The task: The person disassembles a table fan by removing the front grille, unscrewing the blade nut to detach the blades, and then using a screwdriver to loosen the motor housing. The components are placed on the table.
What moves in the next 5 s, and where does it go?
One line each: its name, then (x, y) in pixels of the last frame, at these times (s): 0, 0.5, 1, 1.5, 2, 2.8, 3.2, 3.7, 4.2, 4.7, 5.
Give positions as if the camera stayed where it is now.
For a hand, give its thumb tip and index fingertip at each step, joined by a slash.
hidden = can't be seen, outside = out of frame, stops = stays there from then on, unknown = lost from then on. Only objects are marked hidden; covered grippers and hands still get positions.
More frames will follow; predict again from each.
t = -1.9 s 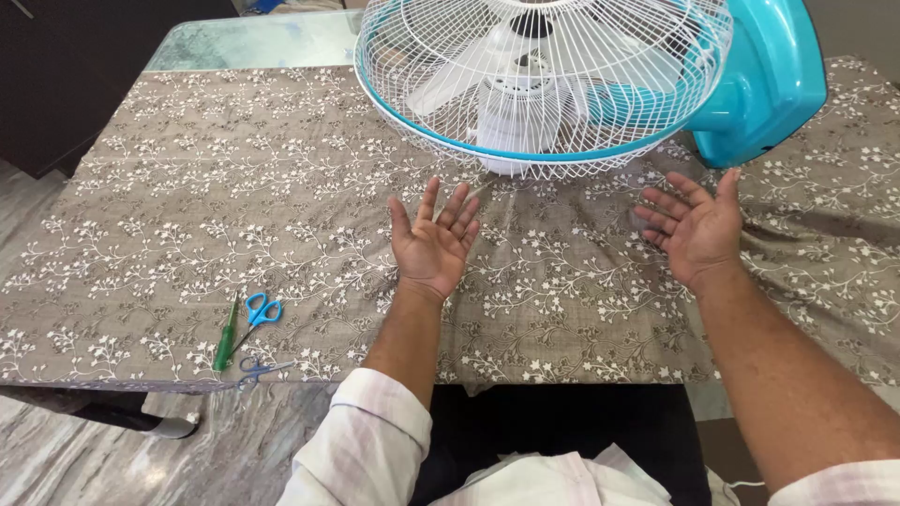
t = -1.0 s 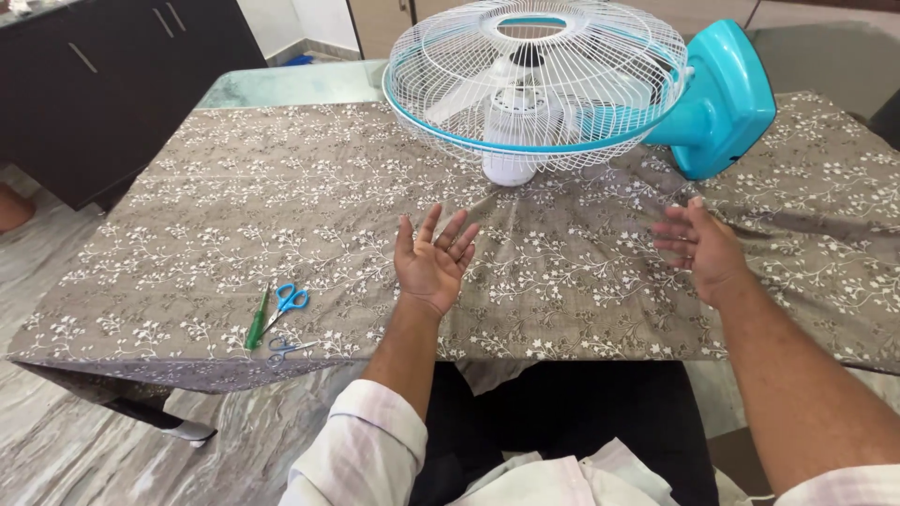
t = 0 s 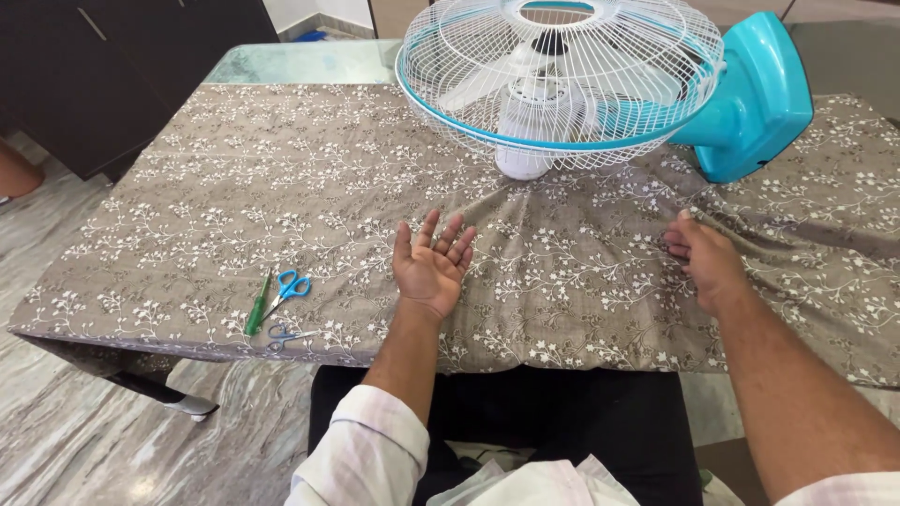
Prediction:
white front grille with turquoise rim: (558, 49) (558, 49) (558, 49) (558, 49) (558, 49) (556, 47) (559, 39) (559, 39) (559, 39) (559, 39) (563, 32)
left hand: (402, 223)/(438, 212) (426, 213)/(464, 203) (440, 204)/(480, 195) (419, 198)/(458, 186) (402, 157)/(431, 150) (403, 128)/(406, 117) (393, 148)/(421, 134) (376, 162)/(423, 136) (404, 135)/(408, 131) (433, 98)/(408, 91) (431, 98)/(419, 95)
right hand: (685, 217)/(668, 228) (720, 217)/(690, 230) (742, 204)/(699, 220) (775, 192)/(735, 200) (812, 151)/(801, 164) (766, 149)/(804, 140) (802, 147)/(773, 153) (810, 144)/(720, 151) (790, 123)/(745, 130) (753, 86)/(778, 78) (730, 90)/(753, 88)

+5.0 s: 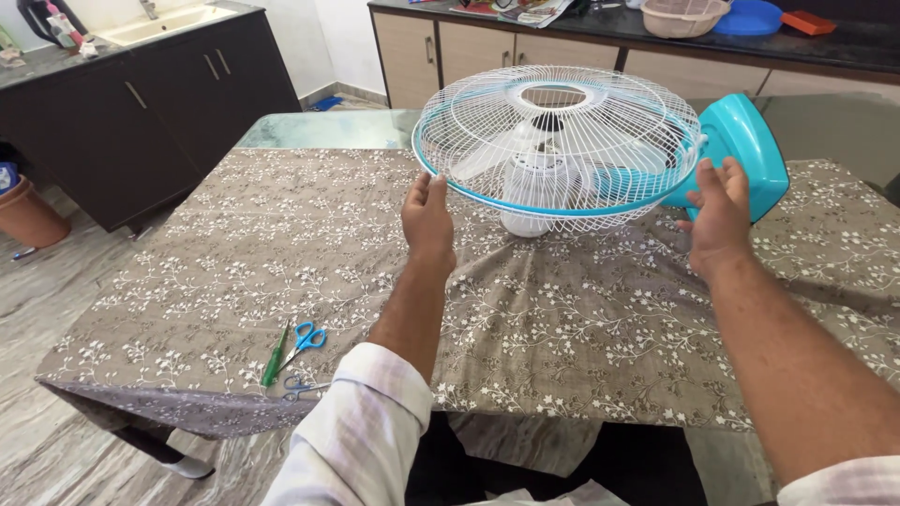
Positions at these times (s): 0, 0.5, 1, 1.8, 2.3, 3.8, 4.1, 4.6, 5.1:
white front grille with turquoise rim: (555, 124) (557, 128) (560, 132) (548, 136) (548, 145) (413, 168) (355, 178) (378, 231) (353, 244)
left hand: (440, 174)/(429, 169) (456, 168)/(433, 161) (468, 159)/(446, 163) (431, 170)/(418, 173) (432, 200)/(425, 179) (342, 282)/(356, 268) (330, 287)/(366, 262) (207, 307)/(302, 256) (292, 308)/(298, 306)
right hand: (705, 165)/(726, 162) (678, 168)/(714, 150) (669, 172)/(701, 155) (653, 183)/(690, 160) (676, 168)/(690, 167) (433, 219)/(474, 160) (345, 286)/(463, 140) (368, 352)/(327, 273) (399, 328)/(361, 312)

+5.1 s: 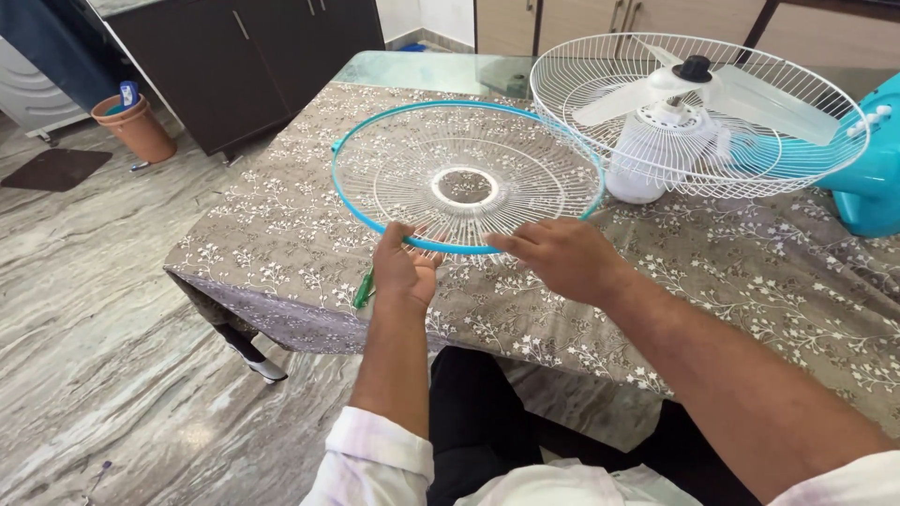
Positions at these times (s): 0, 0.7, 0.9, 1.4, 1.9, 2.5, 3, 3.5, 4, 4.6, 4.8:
white front grille with turquoise rim: (467, 177) (430, 166) stops
green-handled screwdriver: (366, 288) (366, 288) (366, 288) (372, 268) (447, 240) (559, 246) (641, 268) (726, 273) (766, 292) outside outside
scissors with bright blue handles: (399, 274) (399, 274) (399, 274) (399, 274) (399, 274) (407, 268) (513, 251) (627, 266) (758, 284) outside outside
left hand: (406, 230)/(408, 230) (418, 231)/(411, 232) (402, 247)/(389, 238) (370, 268)/(367, 266) (438, 229)/(436, 231) (482, 257)/(445, 241) (567, 269)/(530, 245) (727, 253)/(686, 225) (740, 226)/(727, 217) (730, 230)/(710, 228) (718, 233)/(705, 236)
right hand: (518, 258)/(487, 236) (567, 289)/(566, 275) (565, 289)/(564, 274) (563, 290)/(562, 274) (539, 276)/(535, 249) (570, 256)/(573, 244) (631, 274)/(646, 267) (714, 276)/(720, 257) (765, 301)/(770, 291) outside outside

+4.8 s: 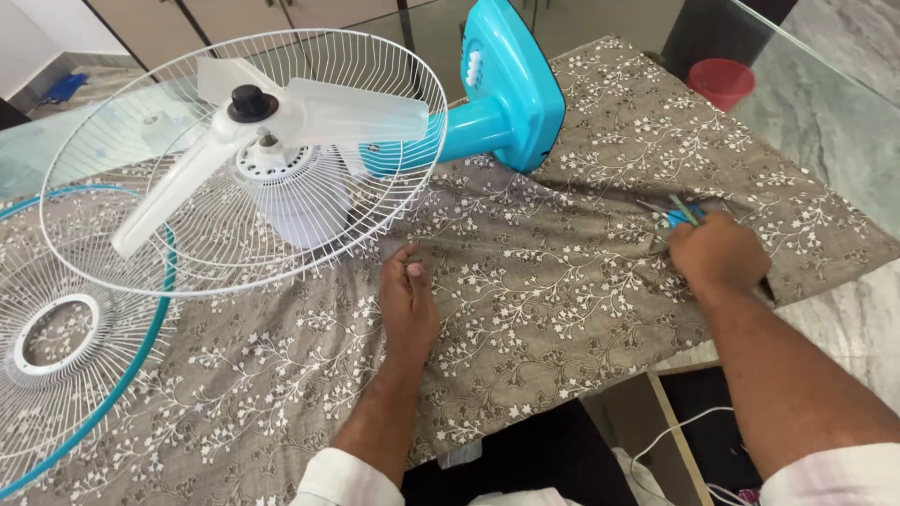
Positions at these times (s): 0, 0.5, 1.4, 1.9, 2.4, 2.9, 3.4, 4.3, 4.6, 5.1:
turquoise table fan body with rear grille: (361, 155) (367, 162) (398, 206) (403, 219) (394, 226) stops
green-handled screwdriver: (685, 211) (636, 200) (637, 214) (652, 206) (652, 182) (307, 366) (160, 453) (150, 465) stops
translucent white three-blade propeller: (256, 119) (269, 123) (311, 229) (327, 234) (310, 245) (310, 245) (310, 245) (310, 245) (311, 246) (319, 246)
round black blade nut: (250, 103) (264, 106) (299, 233) (311, 241) (283, 259) stops
left hand: (413, 264)/(418, 253) (214, 321)/(277, 273) (294, 396)/(273, 375) (269, 398)/(237, 390) (243, 408)/(170, 394) (303, 399)/(296, 354) (95, 434)/(125, 418) (150, 360)/(120, 362) (320, 327)/(217, 264) (339, 338)/(242, 264)
right hand: (682, 230)/(705, 225) (623, 204)/(641, 210) (633, 231)/(649, 217) (649, 219)/(657, 209) (631, 180)/(660, 166) (328, 376)/(309, 362) (320, 379)/(328, 354) (303, 265)/(323, 232) (289, 257)/(314, 229) (287, 240)/(316, 234)

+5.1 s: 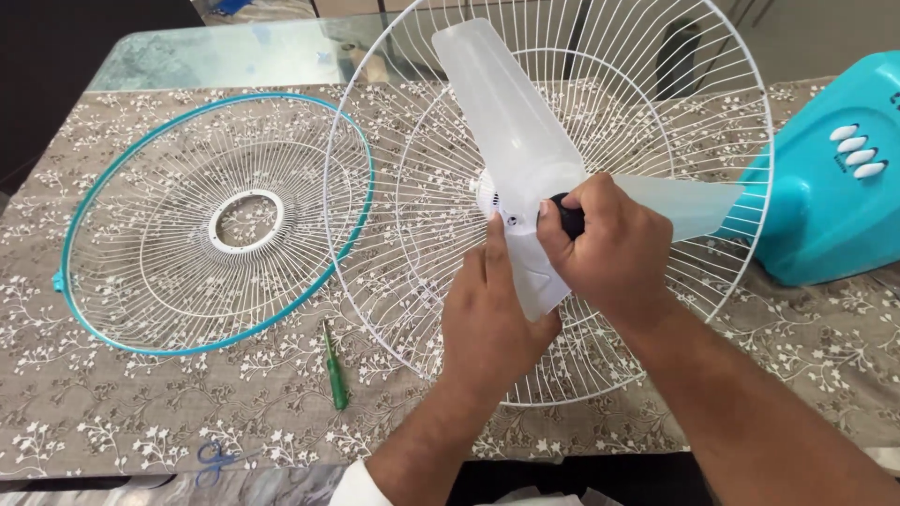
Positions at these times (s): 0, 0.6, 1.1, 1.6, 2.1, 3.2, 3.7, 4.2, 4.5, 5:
left hand: (547, 312)/(490, 212) (493, 303)/(500, 182) (494, 301)/(495, 179) (574, 341)/(483, 250) (569, 370)/(534, 280) (528, 343)/(509, 281) (529, 277)/(522, 192) (540, 306)/(520, 234) (542, 309)/(520, 243) (565, 339)/(538, 277)
right hand: (541, 201)/(575, 203) (534, 216)/(578, 212) (539, 240)/(597, 213) (516, 226)/(585, 231) (527, 240)/(598, 242) (546, 242)/(596, 233) (551, 239)/(550, 203) (539, 234)/(590, 223) (551, 242)/(537, 214) (536, 227)/(577, 213)

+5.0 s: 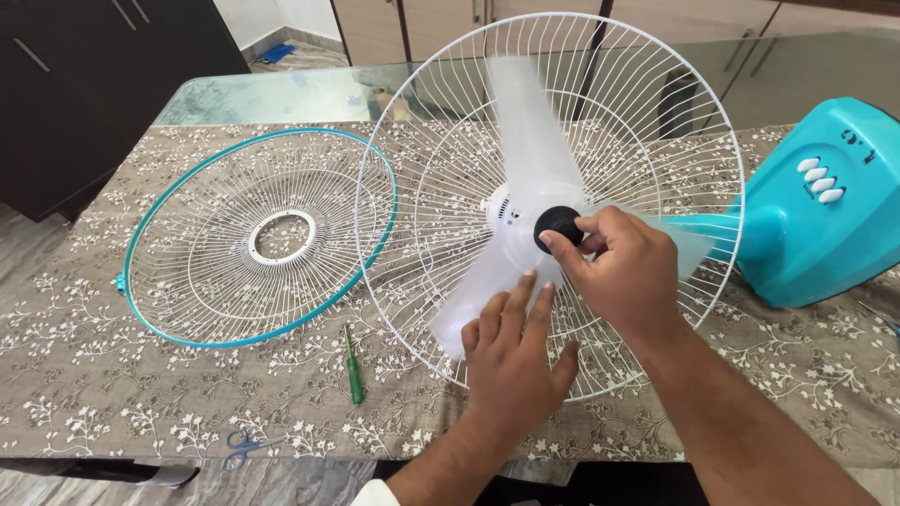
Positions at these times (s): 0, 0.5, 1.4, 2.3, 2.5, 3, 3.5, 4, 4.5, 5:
left hand: (569, 345)/(545, 286) (557, 340)/(538, 281) (558, 328)/(549, 292) (574, 373)/(560, 306) (554, 350)/(534, 285) (551, 356)/(529, 285) (555, 358)/(534, 284) (555, 349)/(510, 276) (519, 306)/(516, 297) (521, 310)/(519, 303)
right hand: (544, 241)/(580, 230) (560, 248)/(551, 217) (579, 251)/(583, 229) (571, 257)/(577, 239) (564, 253)/(553, 222) (545, 266)/(587, 265) (556, 253)/(577, 219) (559, 254)/(591, 218) (551, 253)/(590, 235) (545, 257)/(572, 218)

